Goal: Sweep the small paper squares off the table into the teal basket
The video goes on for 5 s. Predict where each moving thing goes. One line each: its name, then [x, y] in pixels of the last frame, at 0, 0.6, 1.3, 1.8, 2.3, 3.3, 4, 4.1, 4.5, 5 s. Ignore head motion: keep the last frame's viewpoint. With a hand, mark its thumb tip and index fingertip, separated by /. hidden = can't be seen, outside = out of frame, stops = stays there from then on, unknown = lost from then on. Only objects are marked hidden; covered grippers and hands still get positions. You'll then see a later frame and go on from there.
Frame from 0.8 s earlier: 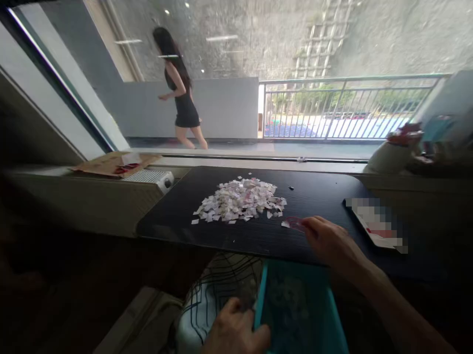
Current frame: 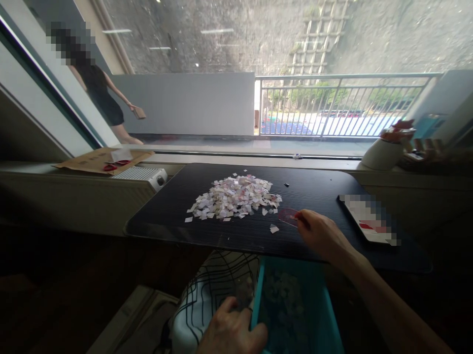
clear pink plastic scraper: [289, 217] [292, 225] [290, 216] [297, 221] [304, 226] [304, 226] [298, 218] [297, 219] [293, 212] [289, 241]
small paper square: [274, 228] [278, 227] [279, 216] hidden hidden hidden [278, 220] [278, 220] [278, 220] hidden
left hand: [259, 333]/[252, 344] [262, 335]/[252, 345] [266, 337]/[253, 344] [260, 337]/[254, 348] [265, 336]/[255, 347] [262, 337]/[253, 347] [259, 334]/[253, 347] [259, 332]/[254, 343] [251, 328]/[245, 335] [247, 328]/[247, 334]
right hand: [300, 222]/[296, 225] [302, 226]/[299, 229] [285, 214]/[283, 211] [283, 213]/[282, 218] [284, 214]/[283, 216] [273, 209]/[272, 212] [300, 224]/[305, 214] [300, 225]/[306, 217] [299, 210]/[295, 211] [302, 242]/[292, 242]

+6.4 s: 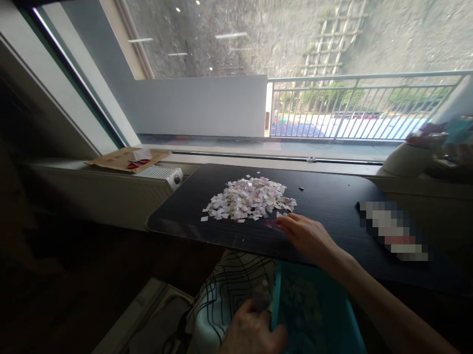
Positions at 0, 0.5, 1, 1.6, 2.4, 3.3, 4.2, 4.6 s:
clear pink plastic scraper: [276, 224] [276, 221] [272, 228] [272, 238] [264, 236] [256, 263] [274, 244] [290, 212]
teal plastic basket: [314, 311] [316, 308] [315, 310] [314, 309] [309, 308] [308, 315] [307, 308] [299, 306]
small paper square: [269, 221] [269, 221] [263, 232] [260, 236] hidden [240, 277] hidden hidden
left hand: [279, 332]/[268, 340] [273, 336]/[268, 336] [273, 339]/[268, 338] [271, 338]/[268, 337] [269, 341]/[267, 337] [270, 339]/[265, 337] [269, 334]/[265, 334] [264, 334]/[256, 335]
right hand: [283, 223]/[276, 223] [285, 222]/[278, 220] [283, 227]/[276, 227] [283, 238]/[276, 237] [276, 242]/[268, 240] [271, 262]/[264, 266] [284, 247]/[278, 248] [297, 217]/[289, 214]

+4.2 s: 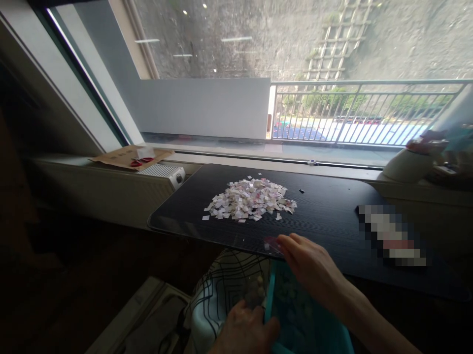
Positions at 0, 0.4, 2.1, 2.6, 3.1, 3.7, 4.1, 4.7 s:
clear pink plastic scraper: [274, 245] [290, 214] [302, 241] [297, 220] [292, 227] [295, 221] [257, 247] [259, 249]
teal plastic basket: [305, 311] [298, 308] hidden hidden [285, 306] [289, 304] stops
right hand: [284, 249]/[277, 250] [297, 219]/[289, 217] [316, 244]/[309, 237] [310, 222]/[301, 218] [306, 230]/[297, 227] [305, 227]/[298, 222] [274, 250]/[266, 246] [275, 253]/[267, 250]

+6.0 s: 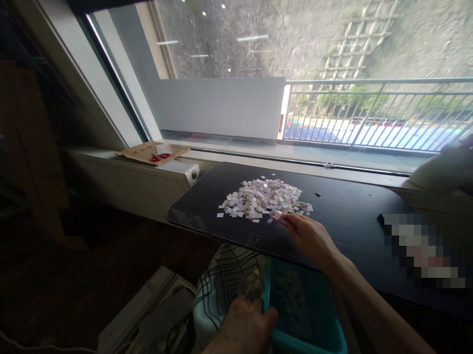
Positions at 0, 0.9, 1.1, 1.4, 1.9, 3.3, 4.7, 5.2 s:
clear pink plastic scraper: [280, 218] [278, 238] [283, 232] [268, 243] [298, 228] [313, 250] [272, 245] [279, 228]
small paper square: [271, 220] [270, 236] [271, 235] hidden hidden hidden hidden hidden
small paper square: hidden hidden hidden hidden [284, 233] [301, 255] hidden hidden
right hand: [289, 224]/[283, 222] [292, 236]/[285, 236] [293, 236]/[285, 234] [283, 246]/[275, 245] [307, 232]/[300, 232] [329, 253]/[319, 254] [286, 252]/[278, 253] [289, 228]/[284, 231]

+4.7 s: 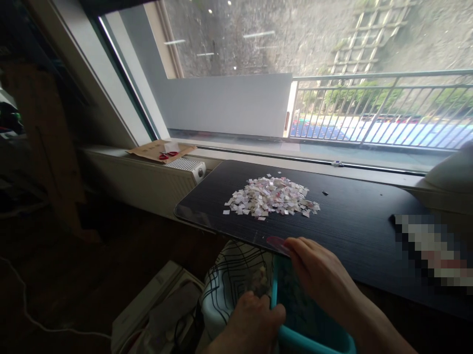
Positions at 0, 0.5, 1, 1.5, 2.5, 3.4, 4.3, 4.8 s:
clear pink plastic scraper: [277, 243] [285, 226] [299, 234] [305, 254] [268, 232] [294, 220] [297, 222] [301, 229]
teal plastic basket: [310, 307] [307, 304] [303, 303] stops
small paper square: hidden [275, 230] [290, 244] [291, 259] hidden hidden hidden hidden
small paper square: hidden hidden hidden hidden hidden [281, 224] [285, 236] [285, 236]
left hand: [270, 332]/[275, 325] [265, 333]/[271, 325] [260, 327]/[268, 323] [260, 325]/[268, 320] [264, 329]/[269, 318] [261, 327]/[268, 316] [260, 326]/[268, 320] [260, 328]/[268, 322]
right hand: [291, 250]/[283, 251] [294, 227]/[289, 229] [313, 237]/[304, 238] [324, 253]/[315, 256] [281, 233]/[274, 233] [306, 221]/[298, 222] [309, 224]/[303, 227] [314, 233]/[306, 233]

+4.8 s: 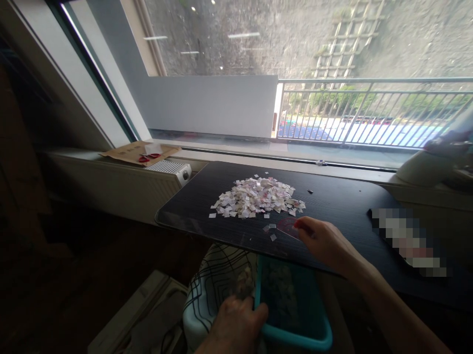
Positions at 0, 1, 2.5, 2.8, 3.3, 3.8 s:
clear pink plastic scraper: [288, 228] [276, 229] [274, 224] [279, 230] [284, 227] [284, 231]
right hand: [300, 232]/[293, 232] [288, 229]/[283, 229] [283, 221]/[278, 224] [290, 225]/[286, 228] [292, 226]/[287, 228] [296, 230]/[290, 231]

